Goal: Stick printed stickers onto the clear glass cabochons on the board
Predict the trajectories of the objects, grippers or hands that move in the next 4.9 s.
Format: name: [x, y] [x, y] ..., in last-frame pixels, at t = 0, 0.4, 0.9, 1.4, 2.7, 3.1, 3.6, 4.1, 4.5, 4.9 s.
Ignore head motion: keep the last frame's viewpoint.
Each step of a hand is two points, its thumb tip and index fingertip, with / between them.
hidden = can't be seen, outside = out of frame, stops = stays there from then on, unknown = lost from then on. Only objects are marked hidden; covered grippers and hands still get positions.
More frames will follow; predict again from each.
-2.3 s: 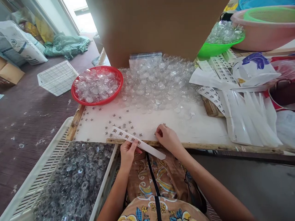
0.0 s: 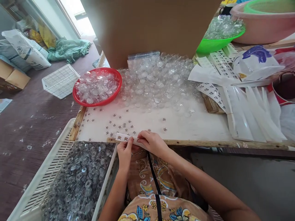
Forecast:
white sticker backing strip: [137, 142] [143, 144] [143, 144] [142, 144] [127, 152] [143, 130] [151, 126] [150, 129] stops
left hand: [132, 137]/[136, 144] [132, 136]/[135, 144] [132, 136]/[134, 143] [132, 137]/[134, 143] [112, 147]/[117, 150] [122, 127]/[125, 124] [118, 130]/[119, 121] [78, 155]/[83, 151] [102, 122]/[104, 117] [96, 135]/[97, 128]
right hand: [139, 140]/[138, 141] [149, 120]/[151, 121] [151, 120]/[149, 121] [162, 125]/[161, 115] [115, 138]/[110, 129] [143, 139]/[144, 140] [150, 134]/[147, 134] stops

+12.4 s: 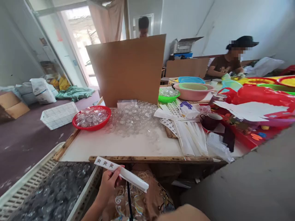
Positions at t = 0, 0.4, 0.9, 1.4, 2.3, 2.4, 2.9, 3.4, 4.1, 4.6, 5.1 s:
white sticker backing strip: [122, 173] [118, 165] [118, 169] [122, 162] [127, 153] [127, 153] [129, 154] [128, 156] [126, 152] stops
left hand: [122, 167]/[125, 167] [119, 162]/[125, 161] [115, 164]/[118, 170] [118, 157]/[119, 164] [121, 148]/[122, 152] [122, 147]/[122, 152] [121, 147]/[122, 152] [120, 149]/[122, 153] [118, 146]/[120, 150] stops

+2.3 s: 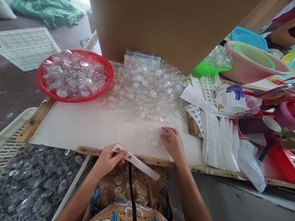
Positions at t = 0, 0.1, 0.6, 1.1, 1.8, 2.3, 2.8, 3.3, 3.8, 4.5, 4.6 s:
left hand: [126, 151]/[126, 155] [128, 151]/[127, 154] [126, 151]/[127, 153] [125, 152]/[125, 154] [122, 150]/[123, 152] [122, 150]/[123, 152] [121, 151]/[123, 151] stops
right hand: [163, 134]/[161, 128] [162, 136]/[161, 131] [156, 145]/[154, 140] [152, 142]/[152, 141] [137, 141]/[134, 141] [137, 132]/[132, 132] [142, 127]/[141, 126] [148, 132]/[146, 127] [155, 138]/[153, 132] [155, 132]/[153, 127] [161, 133]/[159, 128]

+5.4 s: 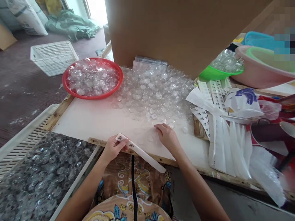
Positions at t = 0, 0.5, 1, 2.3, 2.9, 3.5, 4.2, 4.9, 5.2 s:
small black printed sticker: hidden hidden hidden [133, 147] [132, 147] [132, 147] [131, 147] [136, 144] [138, 142]
small black printed sticker: hidden hidden hidden [122, 138] [121, 140] [121, 140] [120, 140] [120, 140] [118, 143]
left hand: [128, 140]/[129, 142] [128, 139]/[129, 141] [129, 139]/[129, 141] [129, 140]/[129, 144] [129, 142]/[129, 145] [129, 142]/[129, 145] [128, 142]/[128, 145] [130, 141]/[128, 144] [128, 143]/[125, 148]
right hand: [157, 129]/[153, 127] [174, 135]/[174, 131] [169, 135]/[166, 131] [151, 123]/[148, 120] [151, 125]/[148, 121] [151, 125]/[149, 119] [148, 135]/[145, 132] [132, 145]/[134, 144] [137, 149]/[133, 151]

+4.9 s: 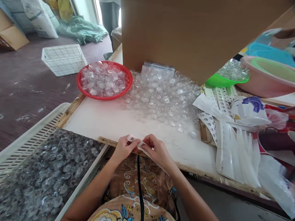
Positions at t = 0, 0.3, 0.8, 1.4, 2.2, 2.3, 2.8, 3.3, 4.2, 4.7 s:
white sticker backing strip: [146, 151] [145, 153] [143, 157] [139, 161] [136, 158] [135, 158] [143, 163] [148, 163] [141, 166] [137, 160]
small black printed sticker: [145, 144] [147, 143] [149, 141] hidden hidden hidden [135, 143] stops
small black printed sticker: [132, 139] [129, 142] [122, 146] [119, 150] [120, 147] [121, 148] [138, 142] [151, 137] [148, 140] [148, 140]
left hand: [140, 141]/[137, 145] [137, 143]/[134, 148] [131, 149]/[130, 153] [128, 150]/[126, 155] [129, 147]/[127, 155] [129, 147]/[128, 156] [128, 147]/[128, 157] [129, 146]/[127, 157] [130, 147]/[130, 159] [133, 150]/[132, 157]
right hand: [141, 145]/[143, 144] [146, 150]/[142, 151] [150, 141]/[151, 143] [143, 141]/[140, 139] [133, 146]/[132, 143] [132, 150]/[131, 150] [133, 155]/[129, 155] [154, 135]/[155, 137] [133, 150]/[131, 149] [134, 150]/[130, 150]

